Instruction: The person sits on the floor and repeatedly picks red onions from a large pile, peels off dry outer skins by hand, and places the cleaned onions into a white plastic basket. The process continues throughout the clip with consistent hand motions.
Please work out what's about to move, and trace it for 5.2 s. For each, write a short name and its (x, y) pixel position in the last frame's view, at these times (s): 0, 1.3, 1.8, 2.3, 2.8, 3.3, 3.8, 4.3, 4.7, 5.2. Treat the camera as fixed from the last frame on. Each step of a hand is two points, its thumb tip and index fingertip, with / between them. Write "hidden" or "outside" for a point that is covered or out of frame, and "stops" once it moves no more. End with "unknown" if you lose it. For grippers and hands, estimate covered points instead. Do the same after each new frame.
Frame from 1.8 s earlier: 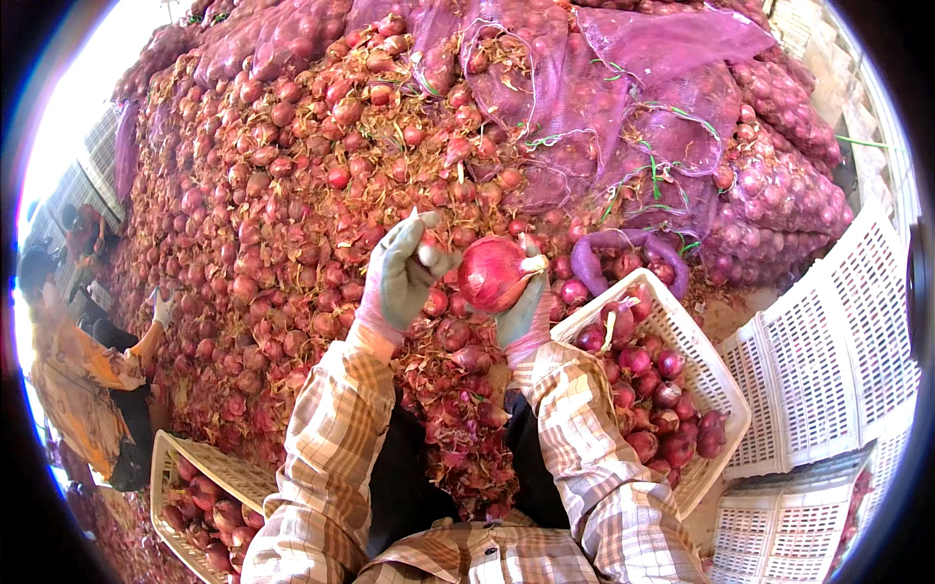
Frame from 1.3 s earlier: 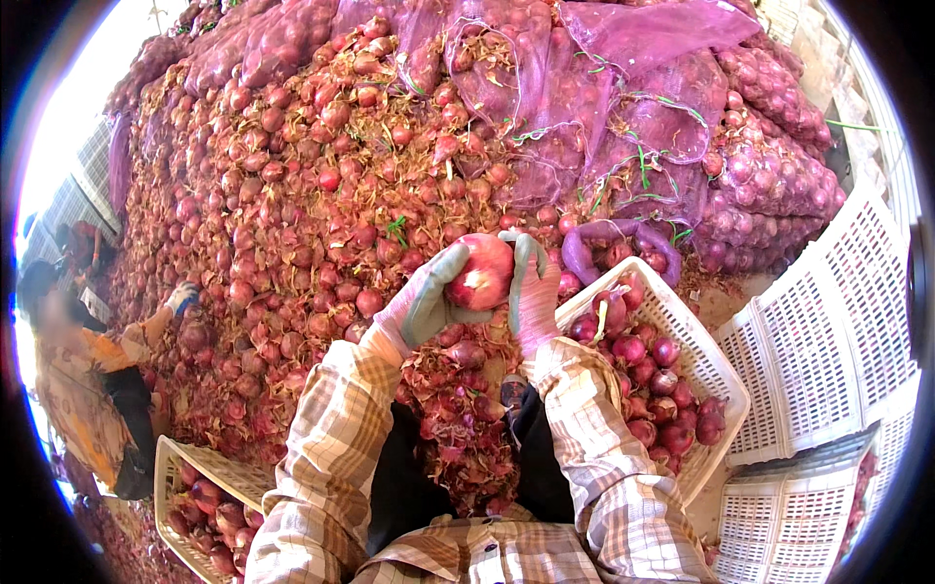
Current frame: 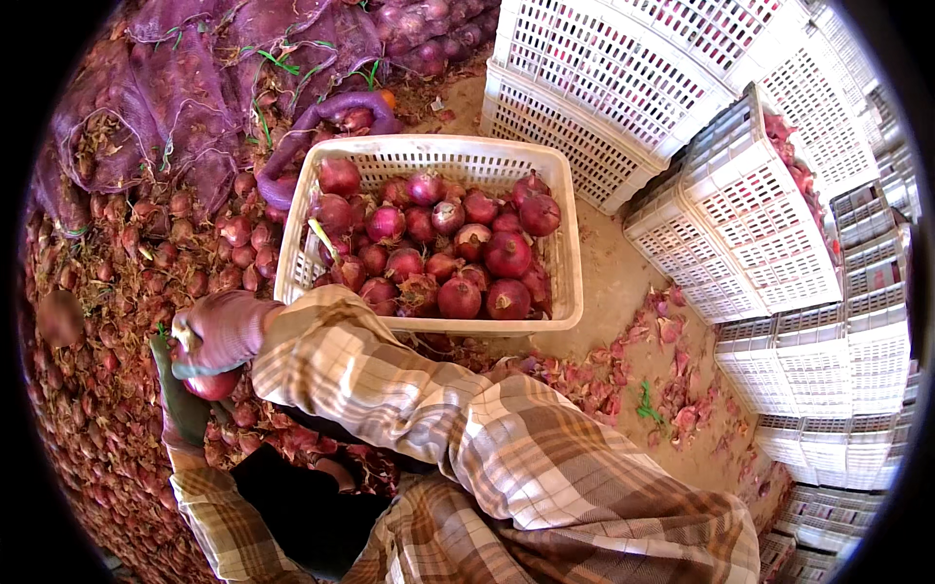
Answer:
red onion: (210, 372) (550, 280) (547, 275) (534, 228) (502, 182) stops
red onion: hidden hidden hidden hidden hidden hidden (178, 369) (243, 346) (224, 356) (205, 335)
left hand: (153, 336)/(206, 336) (144, 336)/(178, 314) (140, 352)/(173, 327) (145, 351)/(178, 328) (146, 368)/(174, 341) (134, 392)/(158, 357) (123, 409)/(137, 385) (246, 342)/(232, 348) (205, 356)/(211, 344) (172, 325)/(189, 306)
right hand: (184, 380)/(189, 335) (549, 279)/(533, 259) (548, 275)/(545, 245) (549, 223)/(546, 196) (507, 155)/(532, 150) (512, 162)/(520, 140) (252, 266)/(254, 253) (287, 256)/(283, 244) (285, 254)/(280, 246) (189, 340)/(199, 318)

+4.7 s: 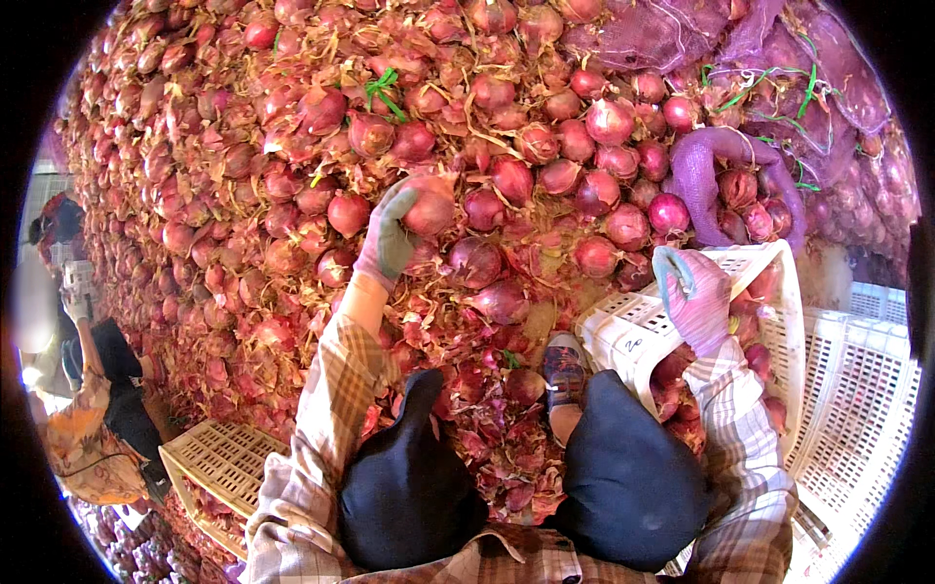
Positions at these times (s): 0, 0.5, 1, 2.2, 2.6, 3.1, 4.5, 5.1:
red onion: (430, 210) (556, 317) (686, 451) hidden hidden hidden hidden (724, 410)
red onion: (484, 210) (484, 210) (484, 210) (484, 210) (484, 206) (496, 222) (547, 338) (698, 407)
left hand: (408, 187)/(424, 174) (544, 249)/(583, 232) (701, 541)/(714, 458) (463, 231)/(465, 214) (501, 219)/(473, 183) (471, 219)/(482, 176) (556, 257)/(561, 217) (580, 284)/(579, 229)
right hand: (664, 271)/(664, 250) (568, 352)/(570, 268) (729, 453)/(720, 410) (650, 291)/(658, 271) (656, 293)/(664, 276) (564, 272)/(582, 214) (565, 298)/(530, 278) (760, 368)/(712, 361)

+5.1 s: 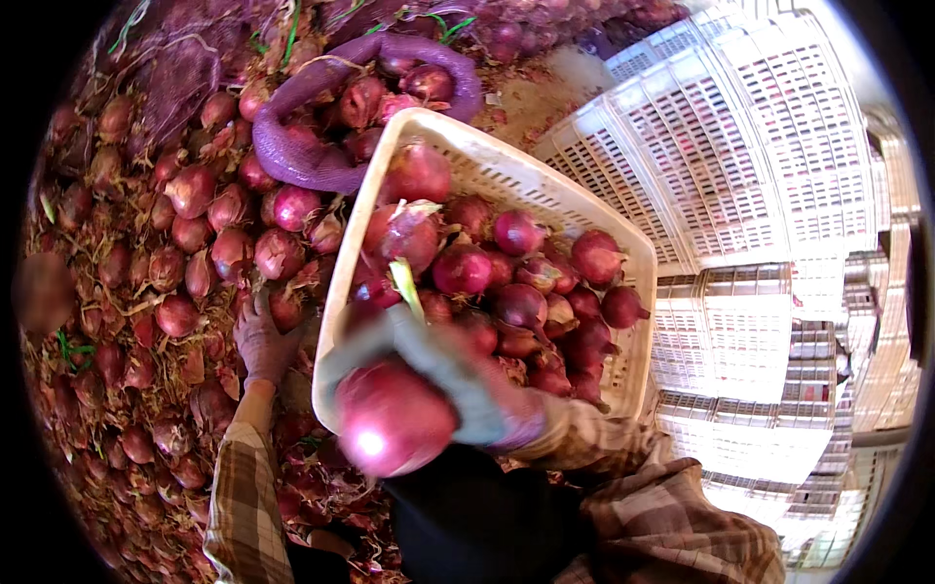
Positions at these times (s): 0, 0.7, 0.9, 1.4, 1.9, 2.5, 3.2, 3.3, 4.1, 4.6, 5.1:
red onion: (394, 419) (591, 252) (602, 256) stops
red onion: (285, 307) (231, 360) (213, 383) outside hidden hidden outside (278, 567) (356, 91) (358, 99) (358, 99)
red onion: (191, 190) (191, 190) (191, 190) (191, 190) (191, 190) (191, 190) (191, 190) (191, 190) (191, 190) (194, 186) (129, 397)
left hand: (302, 326)/(260, 285) (195, 375)/(219, 338) (163, 409)/(189, 347) unknown
right hand: (418, 317)/(353, 366) (603, 222)/(607, 212) (669, 245)/(649, 228) outside/(183, 438) unknown

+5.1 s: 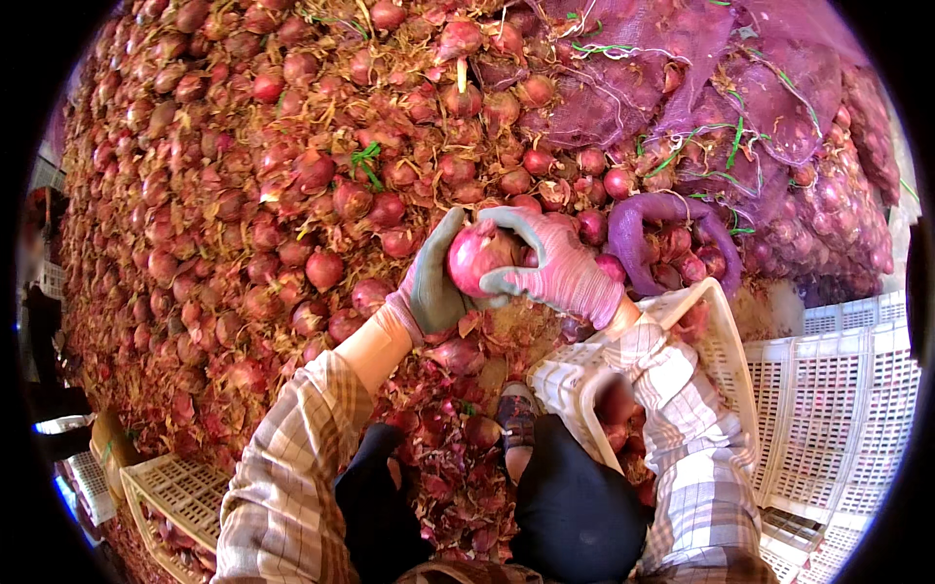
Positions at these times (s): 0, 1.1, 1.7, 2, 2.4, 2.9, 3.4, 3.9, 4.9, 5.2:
red onion: (482, 258) (507, 489) (760, 491) (719, 463) hidden hidden hidden hidden hidden hidden
red onion: (575, 285) (575, 285) (575, 285) (575, 285) (575, 285) (575, 285) (570, 283) (547, 306) (528, 467) (459, 499)
left hand: (453, 206)/(505, 222) (457, 397)/(475, 329) (576, 477)/(564, 409) (586, 466)/(574, 411) (491, 428)/(488, 403) (521, 353)/(523, 328) (581, 312)/(583, 276) (538, 346)/(555, 307) (478, 559)/(496, 439) (410, 545)/(433, 476)
right hand: (493, 282)/(492, 216) (580, 523)/(599, 442) (755, 462)/(757, 448) (705, 450)/(718, 435) (726, 430)/(741, 411) (622, 287)/(637, 301) (636, 302)/(641, 296) (631, 287)/(640, 294) (541, 503)/(599, 423) (527, 466)/(527, 448)

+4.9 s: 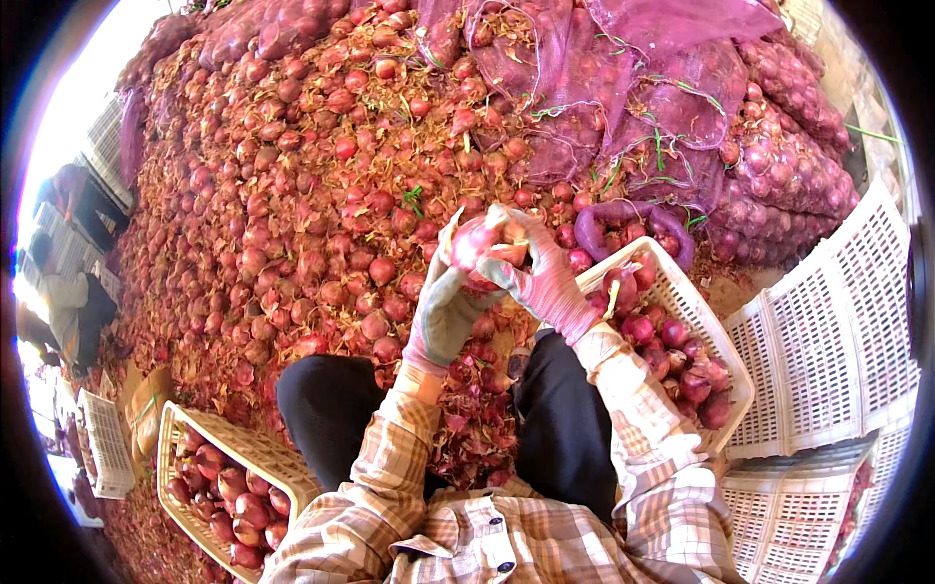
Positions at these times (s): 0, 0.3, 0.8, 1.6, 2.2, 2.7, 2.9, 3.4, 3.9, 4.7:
red onion: (481, 248) (456, 328) (448, 353) (449, 359) (435, 360) (429, 359) (437, 363) (418, 360) (507, 364) (729, 427)
left hand: (455, 266)/(465, 231) (425, 317)/(443, 291) (410, 337)/(437, 317) (433, 351)/(435, 323) (414, 348)/(417, 323) (384, 338)/(414, 323) (406, 345)/(428, 328) (386, 335)/(408, 322) (440, 390)/(437, 370) (408, 384)/(417, 372)
right hand: (488, 263)/(500, 215) (495, 295)/(492, 278) (450, 363)/(465, 309) (452, 363)/(458, 323) (482, 353)/(482, 343) (441, 370)/(451, 343) (455, 369)/(458, 351) (429, 394)/(444, 345) (504, 344)/(518, 313) (743, 422)/(745, 408)

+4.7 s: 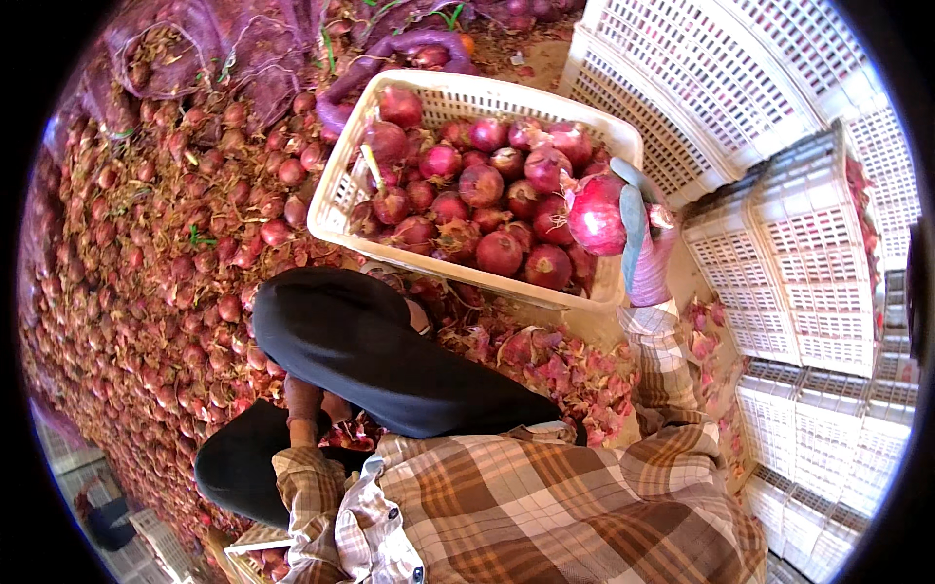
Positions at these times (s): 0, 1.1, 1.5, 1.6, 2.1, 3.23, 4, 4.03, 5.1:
red onion: hidden hidden (204, 395) (204, 395) (204, 395) (185, 362) (108, 285) (110, 301) (132, 346)
left hand: (314, 377)/(313, 361) (289, 321)/(289, 312) (318, 310)/(317, 304) (317, 309)/(317, 304) (301, 282)/(306, 278) (193, 365)/(193, 364) (128, 289)/(128, 259) (124, 282)/(130, 247) (144, 305)/(171, 272)
right hand: (626, 189)/(620, 167) (361, 212)/(365, 181) (376, 192)/(376, 178) (375, 189)/(376, 175) (305, 214)/(294, 193) (366, 241)/(356, 217) (150, 247)/(170, 231) (151, 227)/(173, 223) (152, 275)/(155, 246)

